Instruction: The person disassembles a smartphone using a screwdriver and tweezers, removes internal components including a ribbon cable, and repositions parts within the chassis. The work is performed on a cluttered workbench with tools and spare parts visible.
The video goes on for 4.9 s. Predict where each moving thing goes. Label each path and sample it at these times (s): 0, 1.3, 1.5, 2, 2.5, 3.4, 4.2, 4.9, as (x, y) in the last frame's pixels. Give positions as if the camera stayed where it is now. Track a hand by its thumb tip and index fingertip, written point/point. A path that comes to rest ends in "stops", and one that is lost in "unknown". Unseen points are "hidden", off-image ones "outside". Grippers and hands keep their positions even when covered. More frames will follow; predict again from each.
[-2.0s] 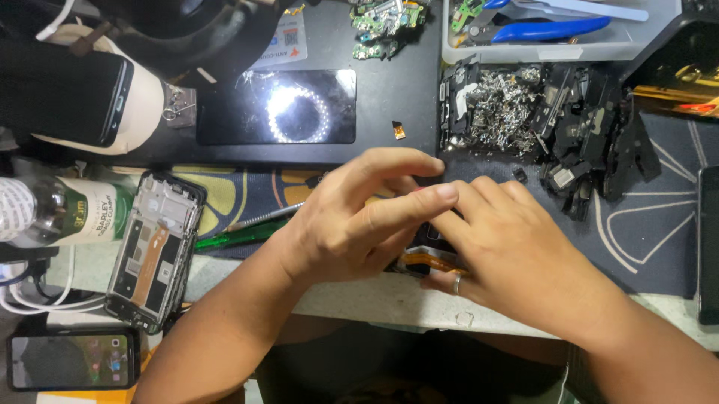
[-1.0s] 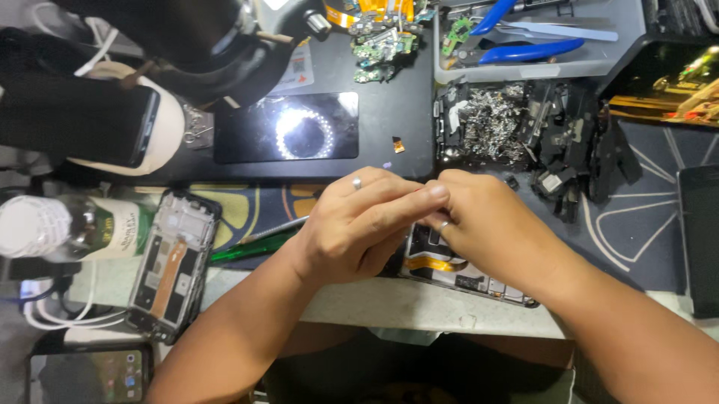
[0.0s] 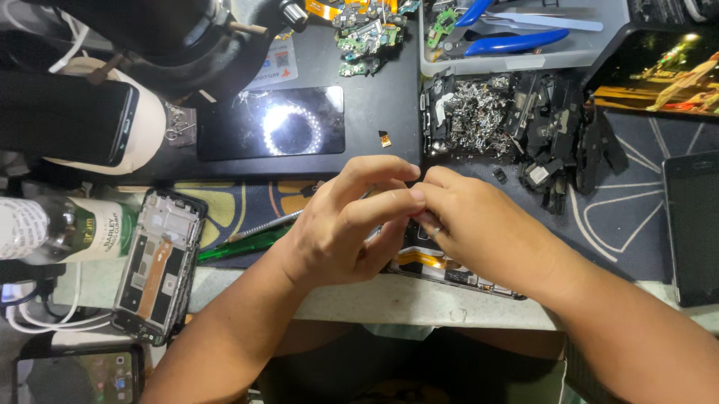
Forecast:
precision screwdriver with red cap: hidden (409, 205) (404, 206) (397, 200) (397, 195) (389, 188) (403, 212) (396, 209)
left hand: (405, 211)/(412, 191) (403, 208)/(393, 187) (405, 208)/(393, 189) (399, 203)/(381, 186) (401, 202)/(391, 180) (397, 202)/(379, 175) (395, 215)/(392, 188) (400, 222)/(390, 202)
right hand: (422, 222)/(415, 207) (409, 222)/(409, 202) (405, 220)/(409, 205) (409, 220)/(410, 205) (413, 213)/(407, 203) (412, 222)/(404, 206) (424, 221)/(420, 202) (448, 210)/(451, 205)

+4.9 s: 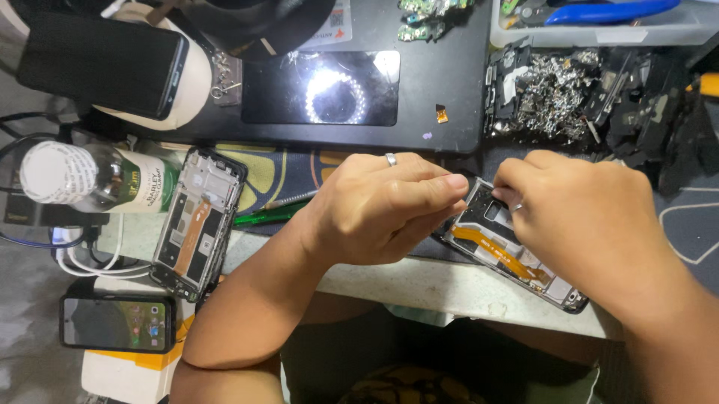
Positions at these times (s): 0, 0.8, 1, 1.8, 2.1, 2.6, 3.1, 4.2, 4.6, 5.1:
precision screwdriver with red cap: (464, 189) (454, 184) (455, 183) (452, 182) (450, 187) (451, 183) (456, 199) (475, 204) stops
left hand: (463, 204)/(462, 181) (463, 200)/(469, 180) (457, 201)/(470, 182) (461, 198)/(464, 177) (452, 198)/(465, 181) (461, 200)/(468, 178) (460, 210)/(475, 193) (481, 219)/(495, 203) (472, 214)/(492, 200) (474, 215)/(492, 200)
right hand: (508, 197)/(512, 192) (508, 202)/(513, 193) (516, 205)/(514, 195) (521, 212)/(512, 202) (521, 210)/(511, 202) (519, 211)/(511, 201) (520, 210)/(513, 200) (518, 209)/(516, 198) stops

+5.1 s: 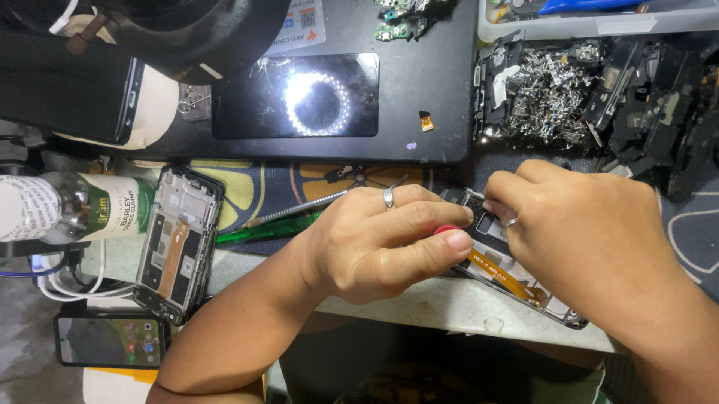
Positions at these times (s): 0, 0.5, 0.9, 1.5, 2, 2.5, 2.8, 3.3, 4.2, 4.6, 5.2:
open phone chassis with orange ribbon cable: (509, 258) (511, 258) (510, 257) (510, 260) (527, 265) (515, 263) (520, 264) (515, 261) (511, 266) stops
precision screwdriver with red cap: (446, 230) (464, 218) (479, 234) (469, 219) hidden hidden hidden hidden hidden hidden hidden
left hand: (454, 238)/(467, 230) (461, 234)/(478, 220) (465, 251)/(507, 244) (469, 242)/(494, 229) (491, 258)/(521, 242) (478, 226)/(510, 216) (462, 229)/(500, 217) (449, 236)/(499, 226) (451, 234)/(502, 224) (473, 225)/(508, 214) (456, 230)/(500, 225)
right hand: (505, 215)/(507, 205) (510, 210)/(506, 203) (504, 212)/(504, 197) (508, 214)/(508, 199) (488, 223)/(487, 206) (482, 218)/(476, 199) (482, 216)/(456, 192) (473, 215)/(460, 196) (467, 213)/(443, 179) (467, 215)/(454, 184) (474, 213)/(457, 188)

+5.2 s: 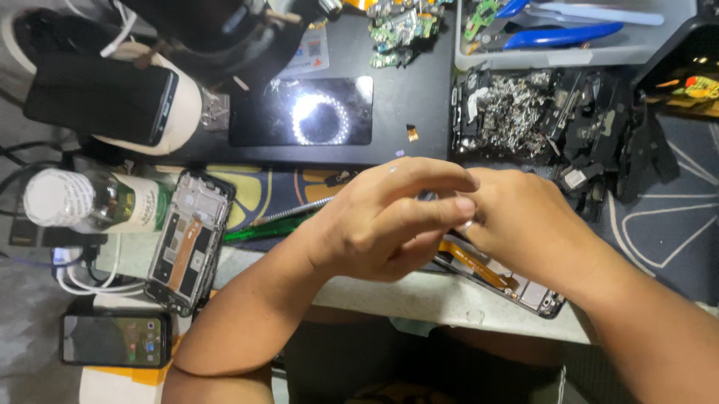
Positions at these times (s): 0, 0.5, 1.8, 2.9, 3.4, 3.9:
precision screwdriver with red cap: hidden hidden (456, 214) (438, 198) (434, 196) (430, 196)
left hand: (443, 219)/(471, 202) (450, 222)/(475, 205) (447, 214)/(465, 195) (439, 199)/(438, 178) (435, 200)/(437, 173) (430, 198)/(429, 173)

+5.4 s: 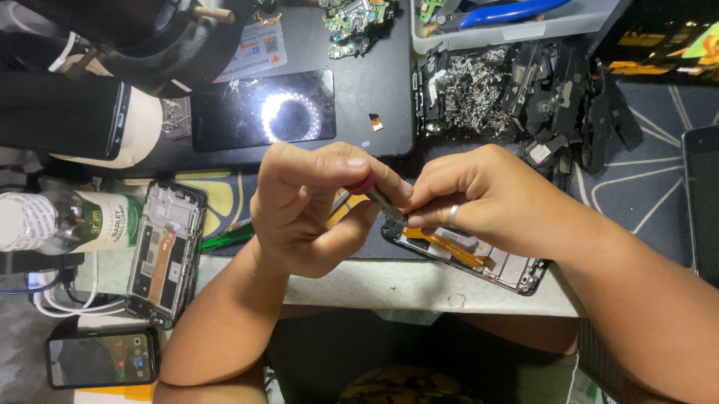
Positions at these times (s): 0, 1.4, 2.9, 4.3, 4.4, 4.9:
precision screwdriver with red cap: (376, 194) (377, 185) (394, 202) hidden hidden hidden
left hand: (371, 201)/(351, 159) (384, 200)/(363, 159) (407, 211)/(394, 177) (412, 208)/(398, 186) (412, 209)/(400, 187) (409, 216)/(398, 195)
right hand: (415, 227)/(409, 218) (420, 205)/(402, 190) (430, 196)/(418, 181) (441, 187)/(422, 175) (440, 187)/(421, 174) (454, 191)/(422, 174)

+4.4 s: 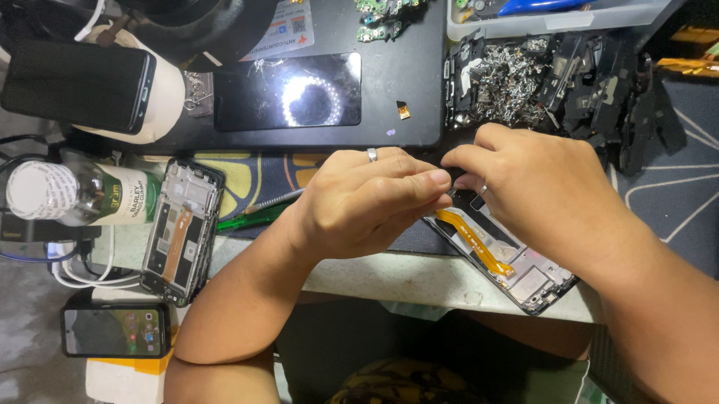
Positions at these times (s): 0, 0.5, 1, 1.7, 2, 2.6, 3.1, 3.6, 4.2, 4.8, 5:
precision screwdriver with red cap: hidden hidden hidden (435, 177) (430, 180) (442, 187) (452, 193) hidden hidden (452, 169) (445, 165)
left hand: (449, 197)/(445, 173) (446, 205)/(441, 181) (448, 199)/(449, 172) (435, 186)/(448, 152) (432, 187)/(443, 156) (441, 199)/(450, 168) (446, 201)/(463, 169) (428, 197)/(471, 184) (440, 196)/(468, 174) (450, 194)/(464, 165) (453, 198)/(459, 164)
right hand: (471, 179)/(452, 164) (485, 183)/(453, 164) (485, 183)/(455, 164) (473, 184)/(467, 170) (467, 186)/(459, 167) (477, 186)/(455, 164) (458, 199)/(453, 185) (456, 194)/(449, 182) (452, 192)/(453, 181) (463, 194)/(454, 181) (458, 200)/(455, 182)

